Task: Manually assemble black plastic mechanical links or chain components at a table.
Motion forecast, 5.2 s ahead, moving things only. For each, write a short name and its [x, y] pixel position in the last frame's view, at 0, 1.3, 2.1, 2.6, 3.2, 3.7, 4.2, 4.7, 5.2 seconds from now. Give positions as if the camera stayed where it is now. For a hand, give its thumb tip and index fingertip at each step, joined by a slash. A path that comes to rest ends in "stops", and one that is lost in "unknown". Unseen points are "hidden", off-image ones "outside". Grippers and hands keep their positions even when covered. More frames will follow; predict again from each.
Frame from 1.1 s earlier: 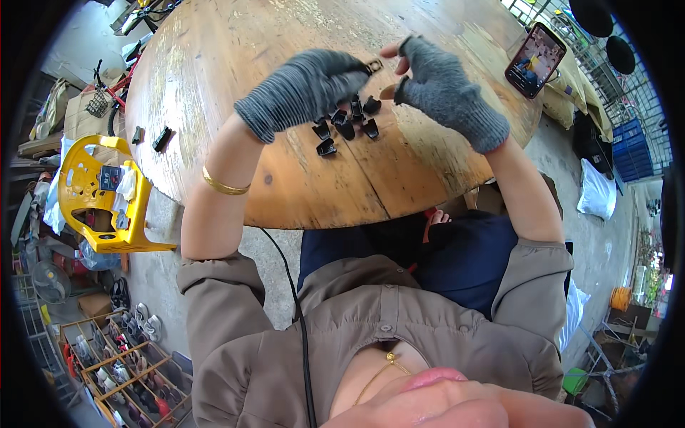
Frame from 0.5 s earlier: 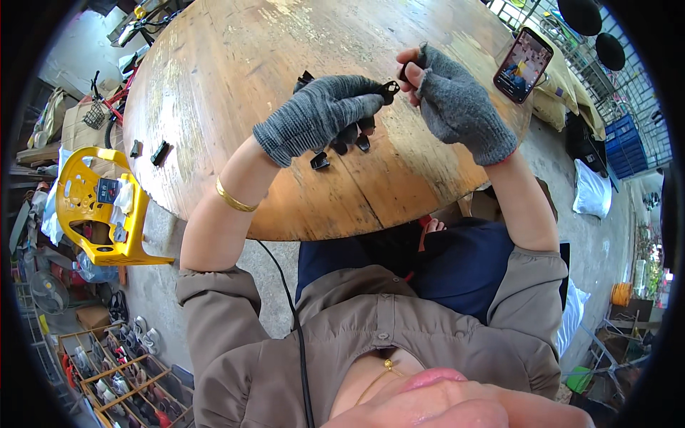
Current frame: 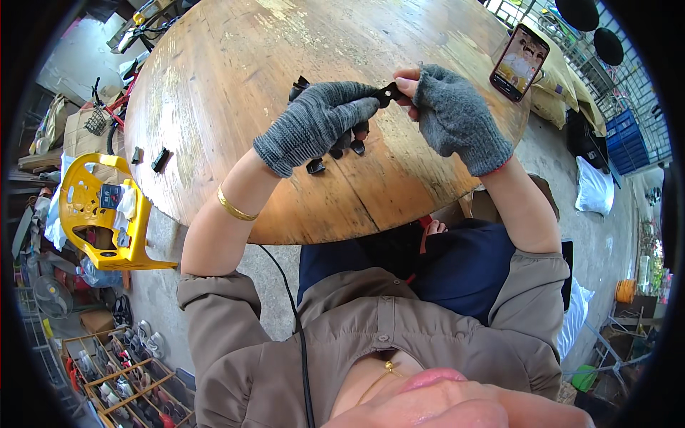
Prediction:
black plastic link: hidden hidden hidden [374, 140] [391, 113] [397, 115] hidden hidden hidden
black plastic link: hidden hidden hidden hidden hidden hidden [336, 123] [335, 121] [324, 54]
left hand: [376, 104]/[381, 103] [376, 110]/[369, 115] [354, 105]/[349, 89] [371, 137]/[376, 123] [385, 122]/[389, 111] [390, 122]/[393, 118] [414, 165]/[418, 146] [426, 251]/[447, 221] [319, 83]/[321, 73]
right hand: [402, 82]/[395, 78] [381, 123]/[388, 114] [463, 375]/[430, 346] [407, 202]/[397, 195] [412, 116]/[406, 110] [413, 108]/[408, 106] [412, 80]/[368, 120] [347, 125]/[354, 109] [335, 140]/[339, 108]

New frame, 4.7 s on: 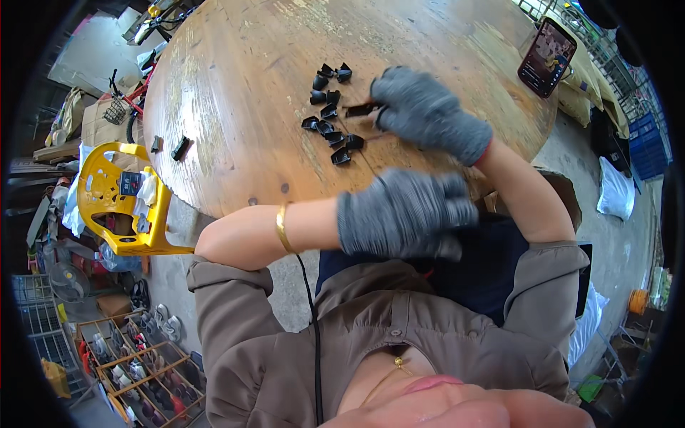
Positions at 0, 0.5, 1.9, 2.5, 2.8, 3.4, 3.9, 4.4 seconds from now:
black plastic link: [361, 109] [349, 39] [408, 84] [407, 90] [429, 103] [309, 62] hidden hidden
small black plastic cap: [354, 141] [354, 141] [423, 82] [422, 88] [444, 101] [320, 56] hidden hidden
pile of black plastic caps: [329, 112] [329, 112] [329, 112] [329, 112] [329, 112] [329, 112] [327, 149] [288, 165]
left hand: [451, 248]/[474, 218] [344, 69]/[346, 59] [399, 86]/[404, 83] [400, 93]/[400, 101] [418, 107]/[415, 110] [304, 84]/[312, 77] [421, 255]/[431, 234] [385, 248]/[390, 220]
right hand: [373, 113]/[380, 97] [360, 129]/[365, 95] [432, 67]/[417, 70] [429, 73]/[418, 75] [461, 41]/[416, 71] [363, 89]/[366, 55] [307, 140]/[312, 114] [311, 186]/[308, 168]

